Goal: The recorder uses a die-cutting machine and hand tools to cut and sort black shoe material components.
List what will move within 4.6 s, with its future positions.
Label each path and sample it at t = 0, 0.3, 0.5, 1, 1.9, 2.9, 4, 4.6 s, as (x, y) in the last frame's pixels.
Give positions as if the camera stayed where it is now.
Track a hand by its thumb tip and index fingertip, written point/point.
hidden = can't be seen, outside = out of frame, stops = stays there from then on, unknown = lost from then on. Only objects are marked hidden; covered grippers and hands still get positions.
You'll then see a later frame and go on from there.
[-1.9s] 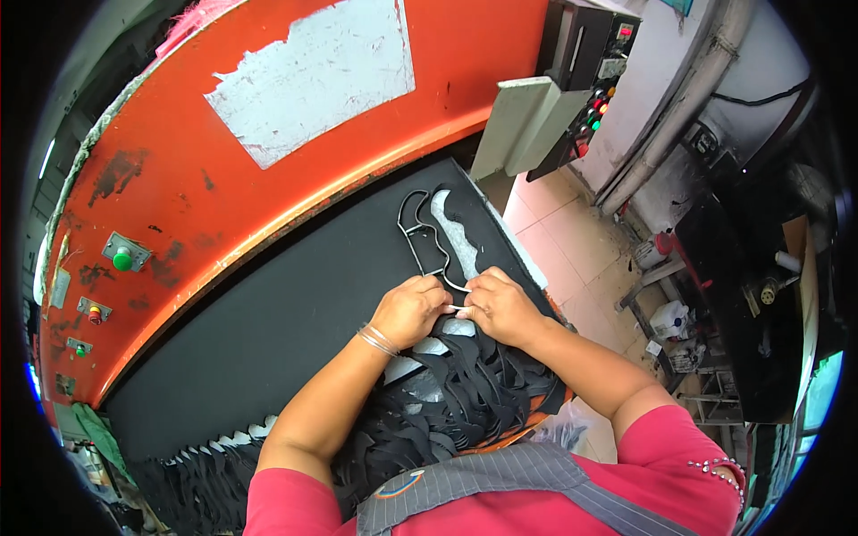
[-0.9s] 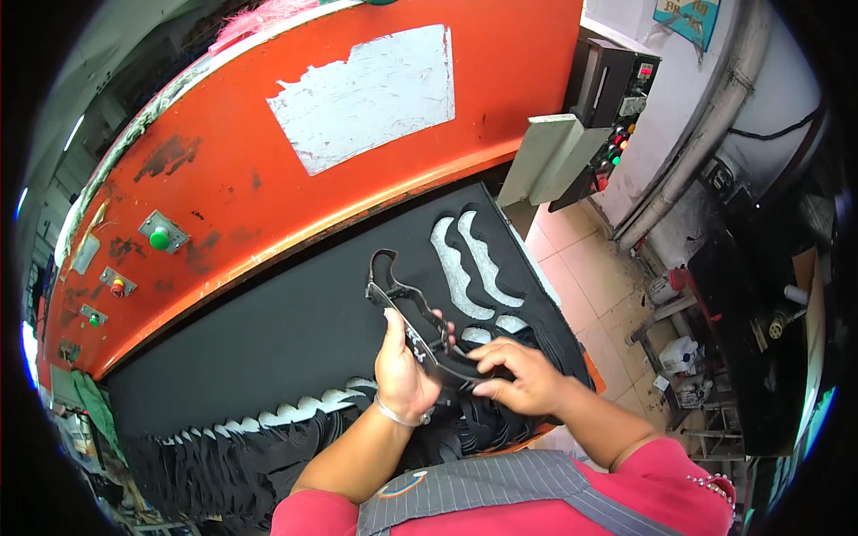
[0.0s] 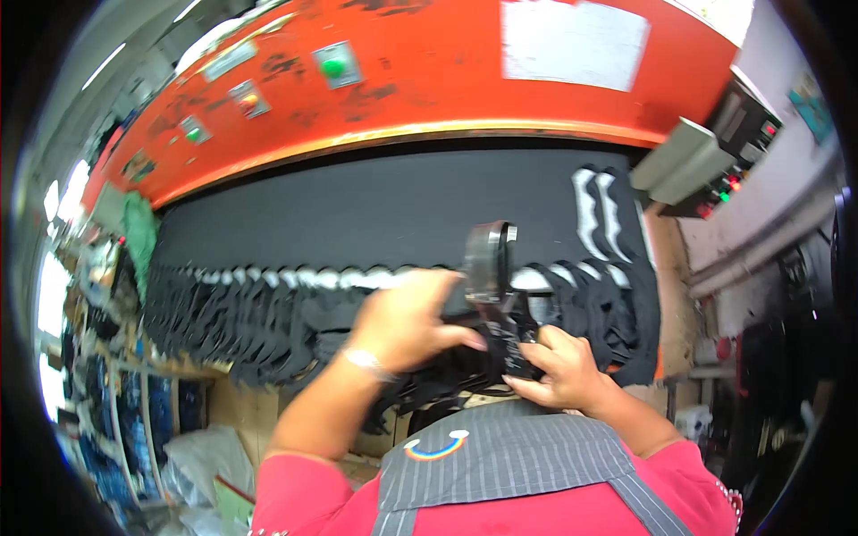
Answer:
curved metal cutting die: (499, 301) (560, 207) (559, 176) (543, 190) (554, 196) (561, 173) stops
layered black fabric sheet on sliding board: (382, 221) (382, 221) (382, 221) (382, 221) (382, 221) (382, 221) (428, 175) (427, 202)
stack of black cut pieces: (460, 324) (352, 294) hidden hidden (376, 310) stops
left hand: (470, 342)/(446, 279) (346, 328)/(323, 285) (448, 260)/(449, 219) (468, 235)/(462, 205) (534, 223)/(529, 187) (242, 143)/(229, 142) (444, 253)/(434, 257) (404, 298)/(396, 284)
right hand: (515, 381)/(521, 351) (550, 266)/(558, 234) (542, 225)/(550, 200) (568, 272)/(579, 225) (568, 260)/(561, 238) (465, 166)/(470, 143) (449, 283)/(455, 257) (543, 231)/(560, 214)

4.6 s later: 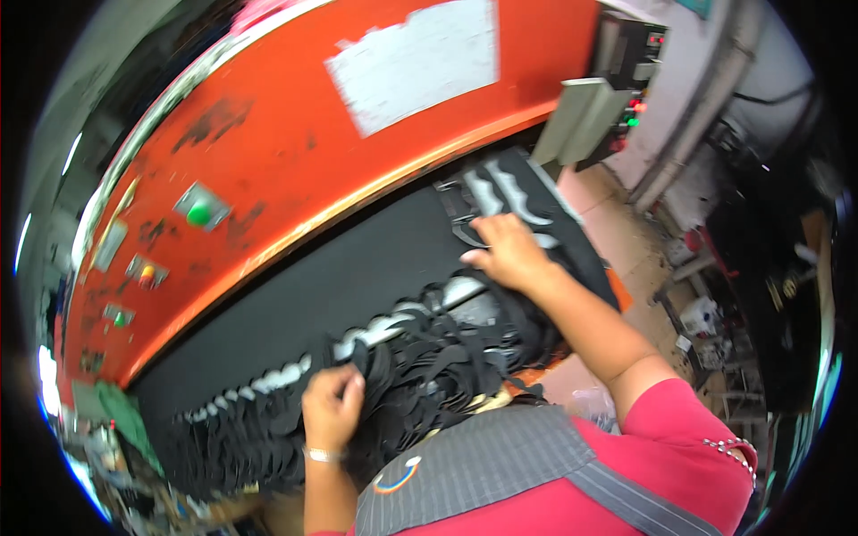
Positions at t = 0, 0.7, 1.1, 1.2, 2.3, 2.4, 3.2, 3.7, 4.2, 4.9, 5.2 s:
curved metal cutting die: (459, 210) (474, 220) (471, 227) (469, 224) (453, 343) (464, 360) (446, 245) (438, 239) (436, 239) (444, 236) (447, 257)
layered black fabric sheet on sliding board: (335, 281) (335, 281) (335, 281) (335, 281) (335, 281) (335, 281) (335, 281) (335, 281) (335, 281) (341, 298) (304, 350)
stack of black cut pieces: hidden hidden hidden hidden (466, 347) (476, 363) (324, 407) (306, 403) stops
left hand: (368, 388)/(355, 377) (370, 439)/(346, 420) (470, 295)/(474, 278) (484, 278)/(486, 269) (482, 363)/(457, 315) (496, 392)/(468, 336) (348, 436)/(306, 406) (422, 329)/(413, 291) (437, 271)/(412, 244) (444, 271)/(423, 241) (377, 280)/(371, 260)
right hand: (465, 261)/(475, 235) (481, 272)/(491, 263) (497, 284)/(501, 271) (497, 286)/(508, 278) (499, 420)/(489, 373) (501, 426)/(484, 389) (466, 306)/(464, 270) (486, 300)/(467, 253) (488, 296)/(466, 262) (489, 289)/(469, 268) (494, 296)/(477, 253)

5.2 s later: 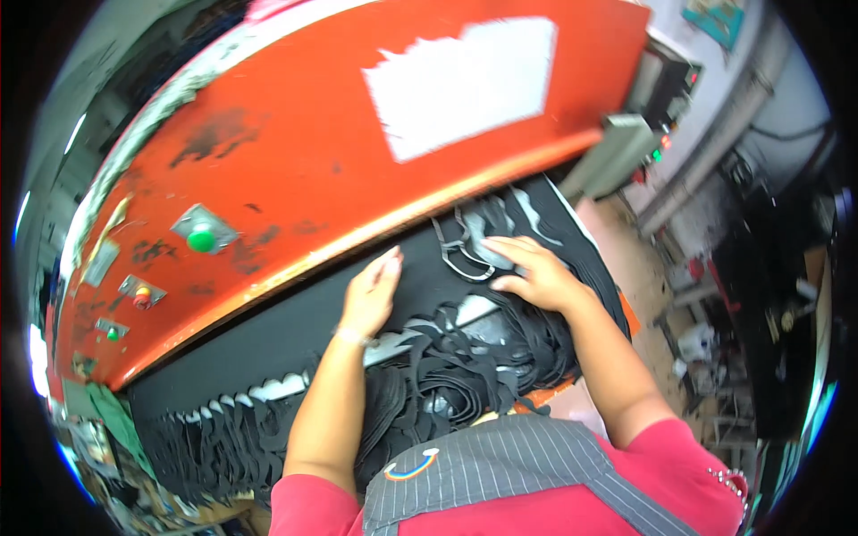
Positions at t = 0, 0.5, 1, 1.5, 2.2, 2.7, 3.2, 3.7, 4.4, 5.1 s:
curved metal cutting die: (460, 248) hidden hidden hidden (482, 270) (536, 250) (539, 410) (487, 455) (463, 305) (465, 306)
layered black fabric sheet on sliding board: (315, 322) (315, 322) (340, 297) (358, 281) (339, 345) stops
stack of black cut pieces: hidden hidden hidden hidden hidden hidden (529, 411) (452, 465) (322, 466) (322, 466)
left hand: (394, 265)/(390, 249) (114, 335)/(102, 350) (284, 374)/(285, 364) (405, 377)/(397, 375) (474, 386)/(468, 360) (490, 378)/(475, 339) (555, 431)/(543, 383) (478, 498)/(455, 450) (361, 435)/(325, 399) (454, 334)/(432, 292)
right hand: (501, 288)/(488, 246) (206, 293)/(209, 262) (391, 380)/(411, 353) (416, 406)/(422, 369) (476, 322)/(485, 305) (561, 256)/(578, 256) (541, 479)/(540, 442) (517, 513)/(510, 487) (475, 362)/(482, 301) (490, 374)/(496, 339)

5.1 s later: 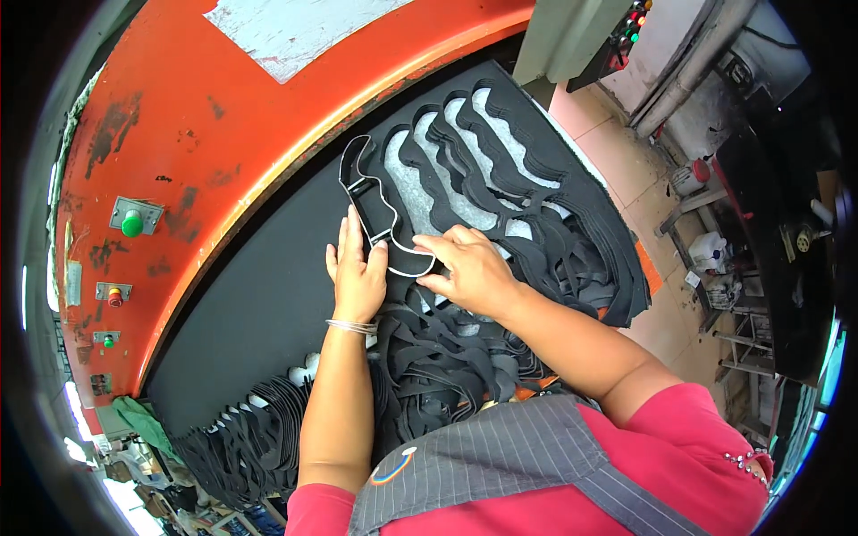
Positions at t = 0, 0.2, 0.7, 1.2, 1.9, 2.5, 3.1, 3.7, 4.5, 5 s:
curved metal cutting die: (375, 212) (380, 209) (398, 231) (398, 231) (398, 231) (398, 231) (379, 223) (495, 338) (533, 401) (474, 459)
layered black fabric sheet on sliding board: (282, 281) (289, 291) (261, 353) (261, 353) (288, 287) (271, 332) stops
stack of black cut pieces: hidden hidden hidden hidden hidden hidden hidden hidden (548, 403) (489, 468)
left hand: (381, 244)/(352, 206) (387, 240)/(355, 202) (175, 358)/(167, 342) (124, 400)/(118, 399) (399, 365)/(395, 362) (356, 414)/(345, 404) (342, 438)/(320, 429) (417, 343)/(372, 291) (496, 404)/(505, 358) (518, 490)/(491, 454)
right hand: (425, 280)/(420, 241) (429, 279)/(423, 237) (428, 314)/(426, 248) (130, 349)/(119, 327) (426, 382)/(421, 349) (423, 284)/(426, 234) (403, 255)/(417, 231) (525, 361)/(515, 325) (578, 446)/(570, 394) (523, 483)/(489, 467)

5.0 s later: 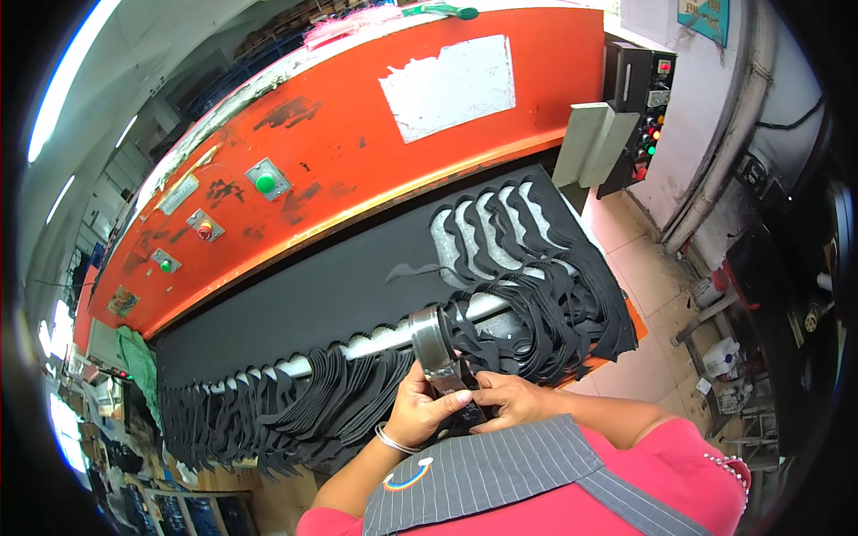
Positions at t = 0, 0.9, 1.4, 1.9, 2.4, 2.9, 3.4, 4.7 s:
curved metal cutting die: (444, 364) (500, 252) (505, 252) (503, 252) (504, 252) (500, 249) (502, 249) (510, 259)
stack of black cut pieces: (453, 373) (315, 374) (318, 371) (327, 371) (324, 371) (325, 359) (316, 359) (316, 359)
left hand: (470, 398)/(457, 358) (326, 387)/(309, 376) (332, 395)/(326, 379) (366, 418)/(318, 365) (351, 427)/(327, 380) (353, 422)/(340, 366) (341, 402)/(293, 356) (334, 395)/(296, 349)
right hand: (477, 434)/(453, 397) (503, 303)/(508, 281) (506, 304)/(513, 280) (506, 305)/(513, 281) (506, 304)/(512, 280) (506, 305)/(511, 280) (506, 305)/(511, 281) (447, 300)/(447, 266)

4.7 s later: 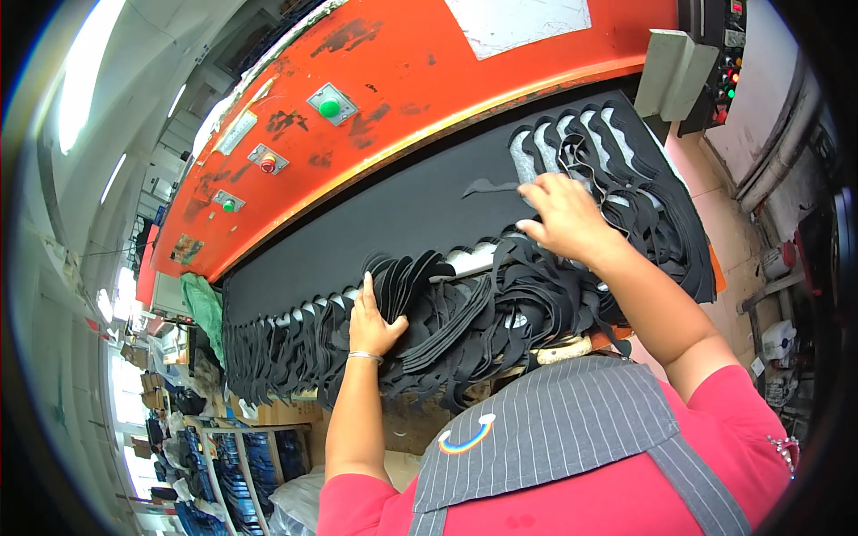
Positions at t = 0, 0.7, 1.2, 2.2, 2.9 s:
black fabric scrap strip: (487, 186) (506, 261) hidden hidden hidden
bundle of curved black cut pieces: (452, 328) (452, 328) (452, 328) (470, 321) (454, 322)
left hand: (401, 321)/(364, 275) (402, 323)/(361, 276) (406, 319)/(364, 273) (425, 319)/(405, 295) (415, 314)/(391, 289)
right hand: (524, 224)/(526, 188) (517, 289)/(513, 272) (487, 317)/(472, 294) (504, 300)/(488, 284) (490, 305)/(478, 289)

